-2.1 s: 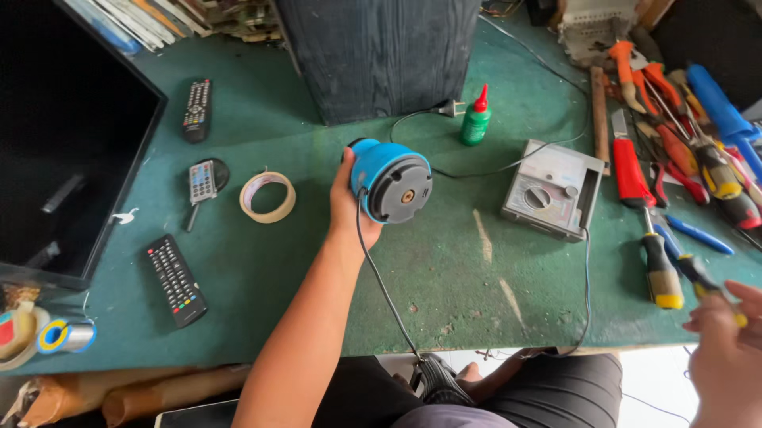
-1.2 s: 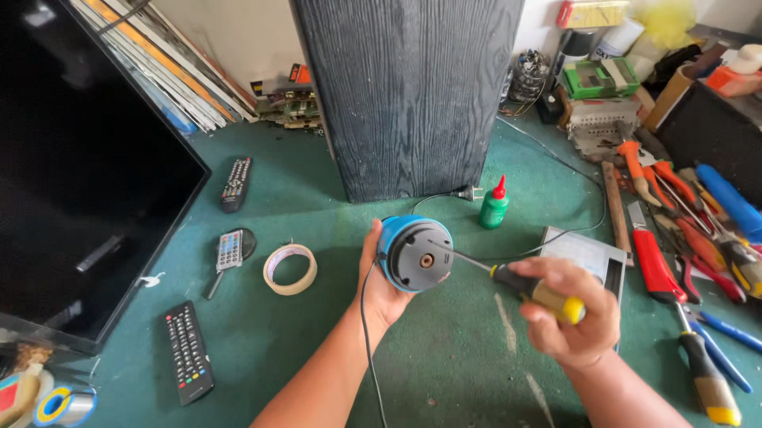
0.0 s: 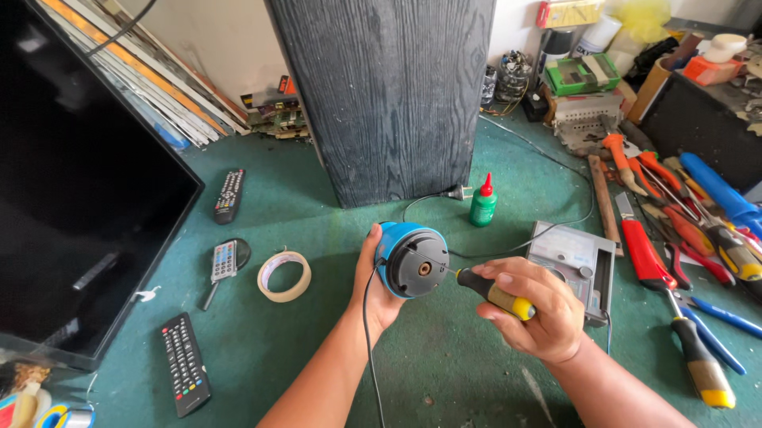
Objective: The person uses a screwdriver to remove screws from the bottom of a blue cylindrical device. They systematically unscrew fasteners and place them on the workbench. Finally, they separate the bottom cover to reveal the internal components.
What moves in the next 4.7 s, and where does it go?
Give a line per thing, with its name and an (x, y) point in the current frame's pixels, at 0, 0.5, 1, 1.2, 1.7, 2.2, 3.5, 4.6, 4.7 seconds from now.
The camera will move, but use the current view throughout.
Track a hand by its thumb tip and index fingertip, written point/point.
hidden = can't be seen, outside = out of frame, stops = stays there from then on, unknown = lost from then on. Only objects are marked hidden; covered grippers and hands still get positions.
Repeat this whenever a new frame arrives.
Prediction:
blue cylindrical device with black base: (410, 259) (410, 260) (408, 261) (394, 252) (364, 241) (368, 245) (430, 263) (442, 274) (447, 277)
black and yellow screwdriver: (486, 289) (485, 287) (466, 272) (464, 264) (461, 286) (466, 284) (504, 255) (502, 283) (507, 281)
left hand: (377, 228)/(408, 237) (378, 224)/(410, 237) (375, 229)/(415, 235) (363, 228)/(369, 233) (340, 221)/(336, 218) (357, 217)/(333, 223) (436, 278)/(419, 225) (439, 283)/(440, 235) (445, 286)/(444, 237)
right hand: (485, 314)/(504, 281) (482, 307)/(501, 279) (482, 287)/(494, 266) (490, 297)/(482, 256) (455, 274)/(436, 269) (446, 277)/(439, 271) (516, 266)/(561, 216) (550, 303)/(533, 275) (543, 305)/(538, 273)

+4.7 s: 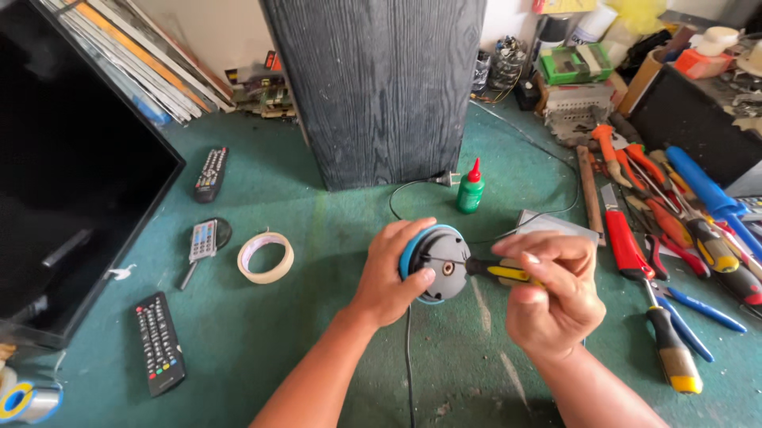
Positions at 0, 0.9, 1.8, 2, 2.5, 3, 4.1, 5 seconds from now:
blue cylindrical device with black base: (433, 264) (401, 245) (371, 238) (372, 241) (372, 244) (374, 243) (371, 245) (405, 247)
black and yellow screwdriver: (493, 269) (473, 226) (472, 255) (473, 260) (471, 259) (473, 266) (472, 269) (513, 271)
left hand: (430, 273)/(432, 224) (402, 255)/(393, 207) (405, 257)/(395, 210) (408, 271)/(390, 210) (413, 277)/(395, 213) (414, 277)/(395, 212) (411, 276)/(394, 213) (405, 263)/(396, 210)
right hand: (528, 293)/(525, 261) (511, 226)/(515, 196) (453, 264)/(452, 241) (469, 271)/(452, 254) (453, 271)/(457, 266) (451, 277)/(458, 257) (471, 277)/(456, 261) (527, 305)/(570, 262)

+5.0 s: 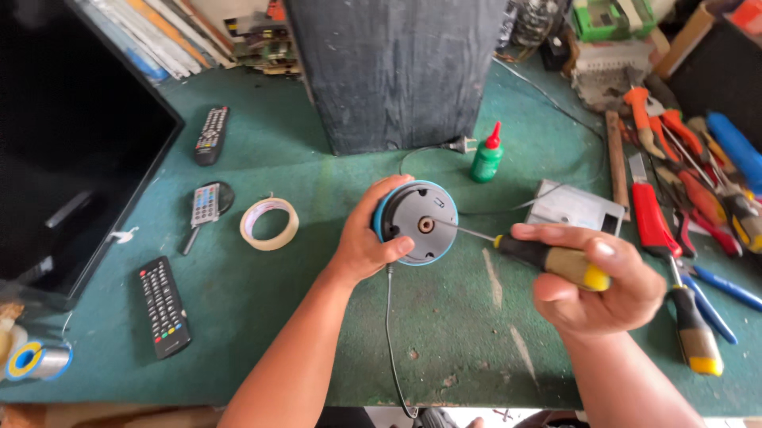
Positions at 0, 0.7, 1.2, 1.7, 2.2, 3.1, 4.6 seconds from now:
blue cylindrical device with black base: (413, 222) (425, 232) (423, 232) (406, 217) (409, 217) (413, 220) (425, 208)
black and yellow screwdriver: (533, 254) (486, 283) (482, 278) (473, 244) (480, 246) (477, 254) (476, 218)
left hand: (413, 239)/(405, 181) (430, 261)/(420, 191) (435, 262)/(423, 193) (422, 236)/(398, 178) (428, 263)/(404, 185) (440, 261)/(409, 190) (454, 237)/(413, 176)
right hand: (546, 292)/(600, 248) (480, 322)/(512, 287) (499, 321)/(509, 271) (499, 268)/(512, 221) (516, 269)/(511, 227) (513, 275)/(495, 237) (424, 228)/(436, 224)

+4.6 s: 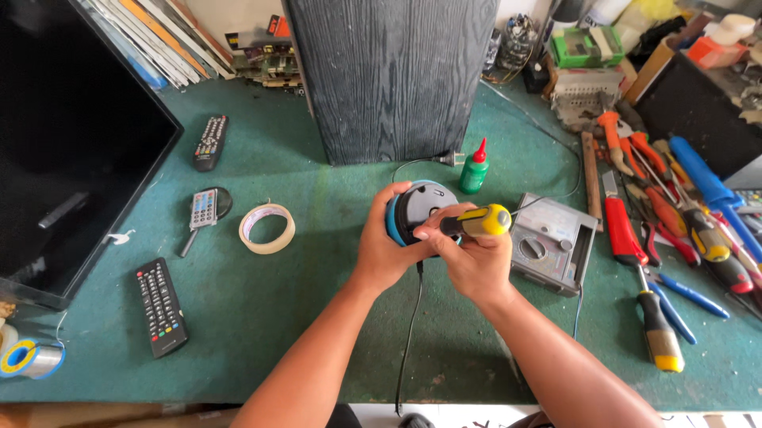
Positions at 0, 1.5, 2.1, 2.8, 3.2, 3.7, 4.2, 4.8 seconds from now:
blue cylindrical device with black base: (419, 214) (405, 202) (405, 199) (402, 202) (403, 202) (402, 200) (392, 209) (354, 214)
black and yellow screwdriver: (467, 224) (447, 189) (446, 196) (450, 180) (448, 168) (458, 195) (527, 163) (485, 176)
left hand: (446, 241)/(408, 185) (427, 218)/(384, 171) (424, 214)/(383, 171) (429, 216)/(386, 171) (430, 213)/(385, 170) (428, 215)/(383, 170) (427, 243)/(393, 180) (378, 257)/(390, 201)
right hand: (418, 232)/(429, 229) (412, 202)/(411, 196) (399, 207)/(403, 199) (414, 199)/(417, 190) (417, 197)/(418, 186) (412, 206)/(418, 188) (469, 176)/(472, 155) (473, 174)/(455, 183)

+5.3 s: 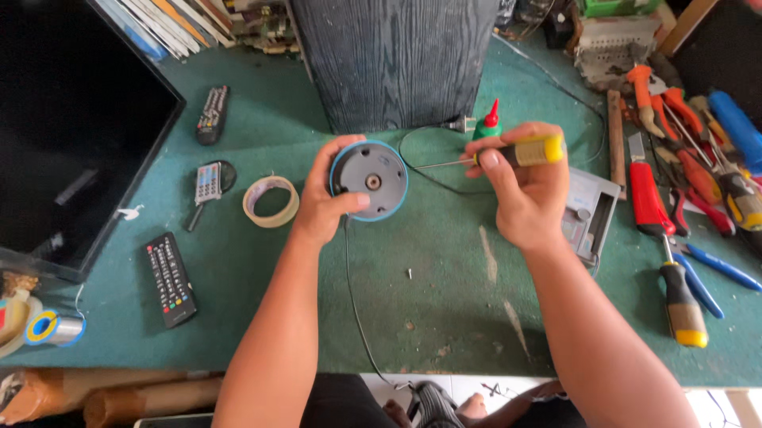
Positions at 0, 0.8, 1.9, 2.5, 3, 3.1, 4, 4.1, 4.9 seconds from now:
blue cylindrical device with black base: (367, 180) (391, 200) (392, 194) (361, 189) (366, 190) stops
black and yellow screwdriver: (507, 155) (461, 208) (452, 187) (457, 191) (465, 194) (467, 203) (473, 203) stops
left hand: (367, 199)/(348, 137) (391, 228)/(389, 161) (398, 212)/(387, 155) (397, 229)/(376, 153) (398, 226)/(391, 160) (399, 226)/(390, 159) (403, 223)/(397, 159) (403, 223)/(397, 161) (403, 224)/(401, 164)
right hand: (486, 155)/(505, 139) (429, 212)/(452, 195) (466, 206)/(469, 172) (456, 189)/(451, 186) (453, 201)/(451, 190) (444, 212)/(459, 185) (444, 207)/(456, 187) (454, 207)/(459, 196) (452, 212)/(459, 190)

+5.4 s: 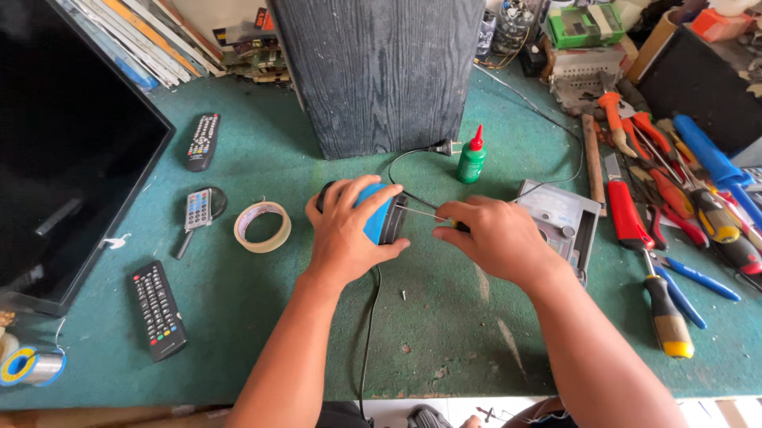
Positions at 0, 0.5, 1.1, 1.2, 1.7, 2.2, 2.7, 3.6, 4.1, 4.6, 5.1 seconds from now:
blue cylindrical device with black base: (363, 212) (363, 212) (364, 210) (365, 210) (372, 210) stops
black and yellow screwdriver: (467, 226) (469, 224) (465, 228) (467, 231) (451, 237) stops
left hand: (397, 246)/(399, 187) (399, 245)/(403, 191) (405, 226)/(405, 193) (403, 227)/(405, 194) (410, 229)/(416, 200) stops
right hand: (441, 234)/(441, 219) (447, 230)/(446, 217) (446, 226)/(442, 223) (449, 237)/(448, 229) (435, 234)/(440, 237) (434, 231)/(438, 230) (430, 230)/(434, 225) (434, 229)/(434, 223) (436, 229)/(435, 211) (437, 229)/(436, 202) (437, 231)/(437, 200)

